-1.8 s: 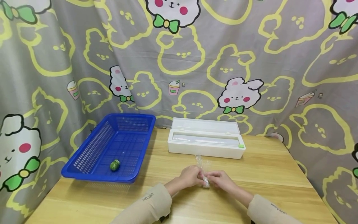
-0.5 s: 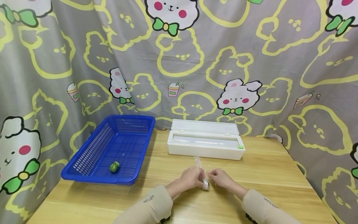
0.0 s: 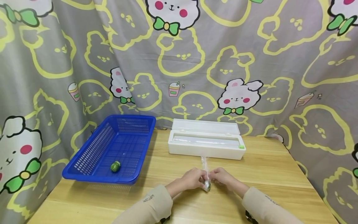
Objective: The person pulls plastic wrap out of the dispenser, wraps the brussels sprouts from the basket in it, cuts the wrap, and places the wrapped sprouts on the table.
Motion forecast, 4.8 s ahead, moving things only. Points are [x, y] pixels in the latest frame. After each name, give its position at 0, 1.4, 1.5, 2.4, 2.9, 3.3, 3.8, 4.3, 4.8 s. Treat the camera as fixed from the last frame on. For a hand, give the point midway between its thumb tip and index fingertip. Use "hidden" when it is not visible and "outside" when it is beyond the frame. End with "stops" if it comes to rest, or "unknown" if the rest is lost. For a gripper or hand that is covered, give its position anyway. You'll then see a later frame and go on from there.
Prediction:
left hand: [207, 188] [206, 186] [206, 187] [206, 179] [206, 184] [207, 186] [206, 187] stops
right hand: [209, 178] [210, 178] [210, 180] [210, 186] stops

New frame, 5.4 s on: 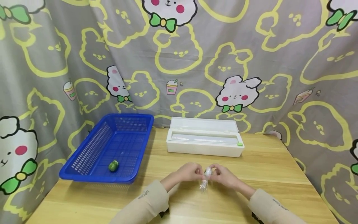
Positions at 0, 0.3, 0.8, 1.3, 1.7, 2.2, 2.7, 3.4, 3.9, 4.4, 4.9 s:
brussels sprout in plastic wrap: [208, 173] [208, 169] [207, 179] [206, 181] stops
left hand: [204, 180] [205, 165] [204, 173] [204, 179] [205, 184] [204, 184] [206, 181] [206, 188] [206, 189] [206, 187] [204, 185]
right hand: [208, 175] [209, 171] [208, 182] [208, 183] [207, 184] [207, 184] [206, 183] [205, 183] [205, 186] [207, 188] [203, 185]

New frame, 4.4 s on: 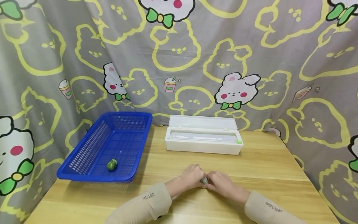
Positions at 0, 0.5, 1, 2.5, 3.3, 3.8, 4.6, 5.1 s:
brussels sprout in plastic wrap: [204, 180] [204, 182] [203, 183] [240, 168] [243, 161] stops
left hand: [205, 186] [203, 183] [201, 184] [187, 167] [177, 150] [172, 142] [175, 136] [176, 134]
right hand: [206, 186] [202, 184] [202, 182] [240, 171] [242, 161] [244, 147] [237, 140] [234, 141]

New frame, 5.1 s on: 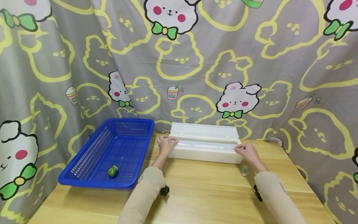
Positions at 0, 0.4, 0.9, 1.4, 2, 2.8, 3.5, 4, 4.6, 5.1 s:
right hand: [236, 149] [236, 149] [235, 150] [233, 149] [226, 148] [225, 146] [233, 147] [234, 142] [237, 142] [238, 139]

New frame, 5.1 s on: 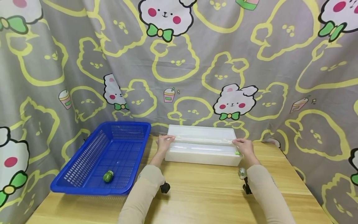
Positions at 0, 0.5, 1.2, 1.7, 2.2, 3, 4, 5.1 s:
clear plastic wrap sheet: [204, 142] [203, 141] [203, 139] [204, 137] [205, 136] [204, 134] [205, 133] [205, 131]
left hand: [174, 137] [173, 135] [171, 130] [171, 127] [170, 125] [168, 122] [165, 120] [163, 117]
right hand: [235, 141] [236, 137] [239, 134] [240, 131] [243, 130] [245, 126] [249, 124] [256, 122]

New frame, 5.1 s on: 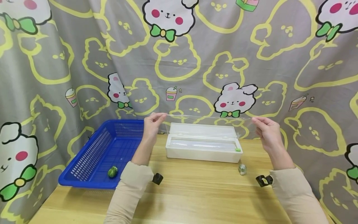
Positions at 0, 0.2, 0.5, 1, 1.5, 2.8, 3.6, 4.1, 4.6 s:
clear plastic wrap sheet: [206, 128] [206, 128] [206, 127] [207, 128] [208, 128] [209, 157] [203, 188] stops
left hand: [166, 115] [165, 114] [164, 114] [162, 113] [161, 112] [157, 160] outside outside [166, 223]
right hand: [255, 119] [255, 118] [256, 118] [260, 118] [266, 121] [276, 170] outside unknown

